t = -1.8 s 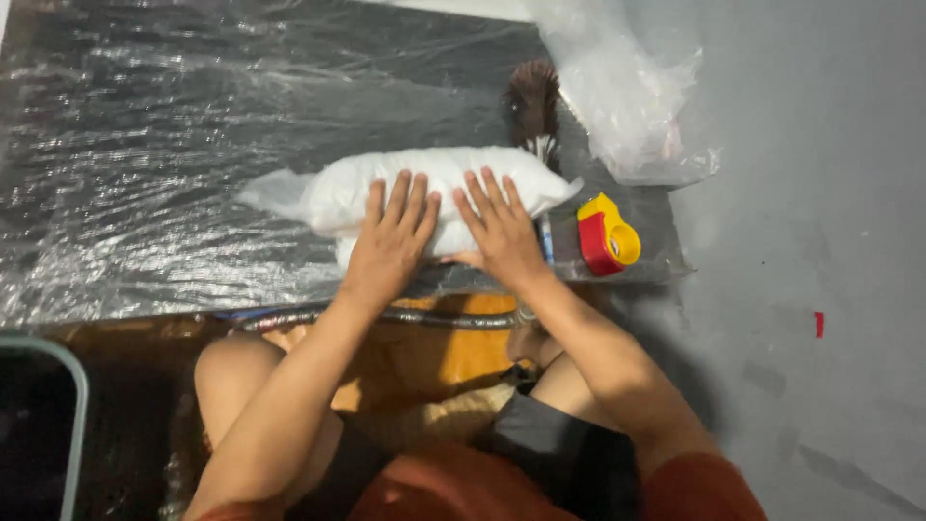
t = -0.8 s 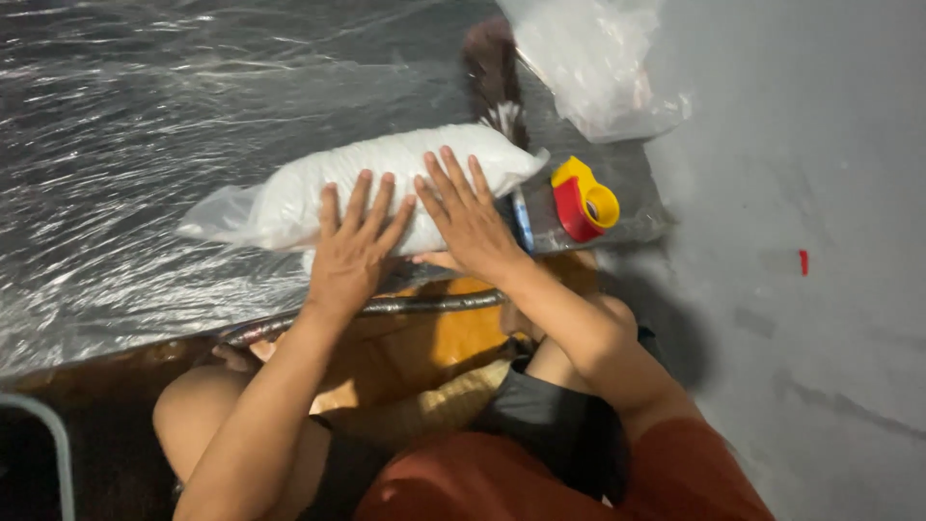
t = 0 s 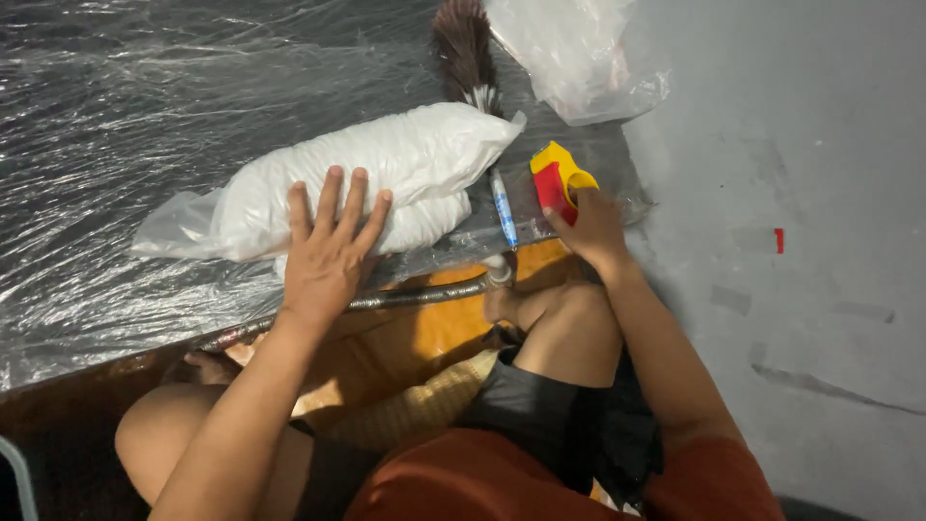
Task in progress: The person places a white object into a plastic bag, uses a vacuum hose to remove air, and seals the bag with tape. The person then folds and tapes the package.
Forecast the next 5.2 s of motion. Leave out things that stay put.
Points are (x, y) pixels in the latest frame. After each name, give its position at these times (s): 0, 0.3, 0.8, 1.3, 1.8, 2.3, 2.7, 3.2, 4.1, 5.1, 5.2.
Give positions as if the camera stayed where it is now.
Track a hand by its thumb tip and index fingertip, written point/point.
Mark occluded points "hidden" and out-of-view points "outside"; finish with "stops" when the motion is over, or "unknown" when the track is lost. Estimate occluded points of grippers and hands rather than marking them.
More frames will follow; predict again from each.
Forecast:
white plastic-wrapped package: (362, 182) (360, 186) (364, 184) (346, 195) (340, 198) (341, 198) (340, 196) (352, 183) (345, 166) (373, 215) (375, 218)
red and yellow tape dispenser: (561, 182) (564, 182) (598, 122) (446, 104) (368, 150) (367, 170) (372, 164) (350, 175) (408, 298) (416, 334) (418, 335)
left hand: (382, 253)/(390, 196) (384, 252)/(389, 197) (368, 243)/(390, 196) (358, 238)/(387, 194) (360, 238)/(385, 193) (368, 241)/(386, 199) (380, 240)/(372, 189) (382, 246)/(345, 175) (377, 238)/(328, 149) (368, 261)/(368, 229) (366, 263)/(369, 231)
right hand: (547, 212)/(570, 195) (552, 206)/(571, 199) (616, 117)/(614, 139) (485, 53)/(461, 67) (394, 101)/(378, 114) (378, 122)/(387, 145) (378, 111)/(385, 133) (357, 145)/(366, 169) (436, 309)/(429, 310) (426, 346)/(419, 347) (426, 346)/(422, 350)

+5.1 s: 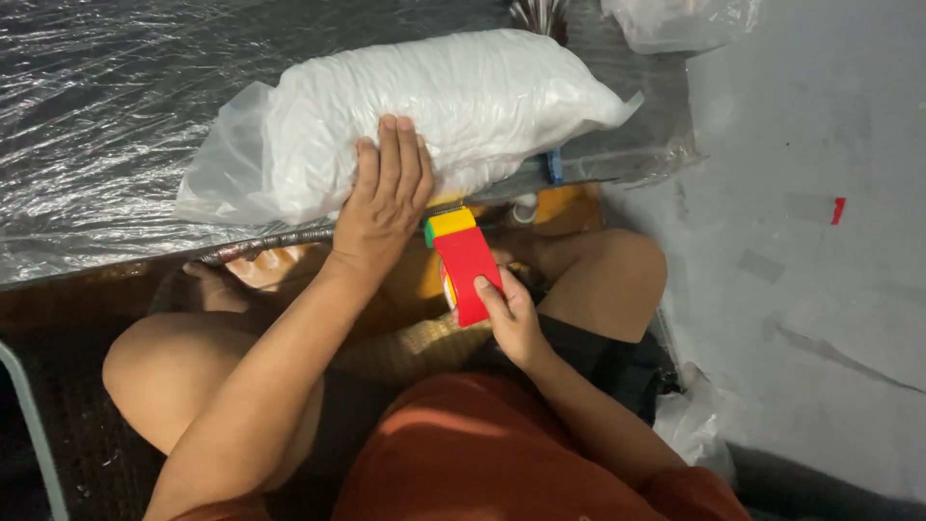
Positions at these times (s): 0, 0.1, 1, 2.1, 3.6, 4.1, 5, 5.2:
white plastic-wrapped package: (427, 122) (429, 124) (421, 122) (428, 128) (410, 56) (407, 52) (408, 52) (414, 64)
red and yellow tape dispenser: (464, 265) (466, 267) (465, 266) (470, 261) (629, 108) stops
left hand: (415, 177)/(420, 138) (413, 178)/(420, 140) (447, 209)/(428, 133) (457, 177)/(432, 130) (450, 139)/outside (448, 133)/outside (437, 143)/outside (434, 151)/(386, 5)
right hand: (465, 279)/(456, 280) (466, 279)/(458, 283) (464, 278)/(458, 289) (466, 254)/(459, 266) (537, 122)/(573, 90) (454, 138)/(495, 87) (459, 117)/(491, 81) (449, 124)/(482, 64)

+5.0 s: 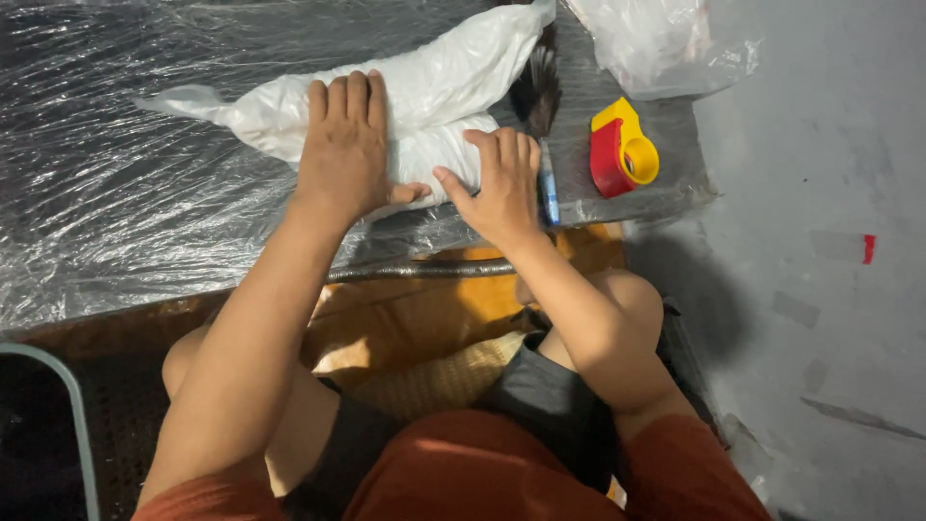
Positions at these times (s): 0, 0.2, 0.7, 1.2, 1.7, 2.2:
white plastic-wrapped package: (394, 119) (398, 128) (408, 145) (403, 142) (403, 138) (390, 147)
left hand: (427, 193)/(371, 72) (423, 200)/(372, 83) (422, 203)/(389, 118) (432, 219)/(388, 117) (430, 179)/(403, 108) (384, 199)/(386, 197)
right hand: (438, 171)/(469, 138) (430, 177)/(454, 125) (401, 172)/(403, 111) (362, 95)/(386, 81) (406, 185)/(410, 135) (683, 355)/(679, 361)

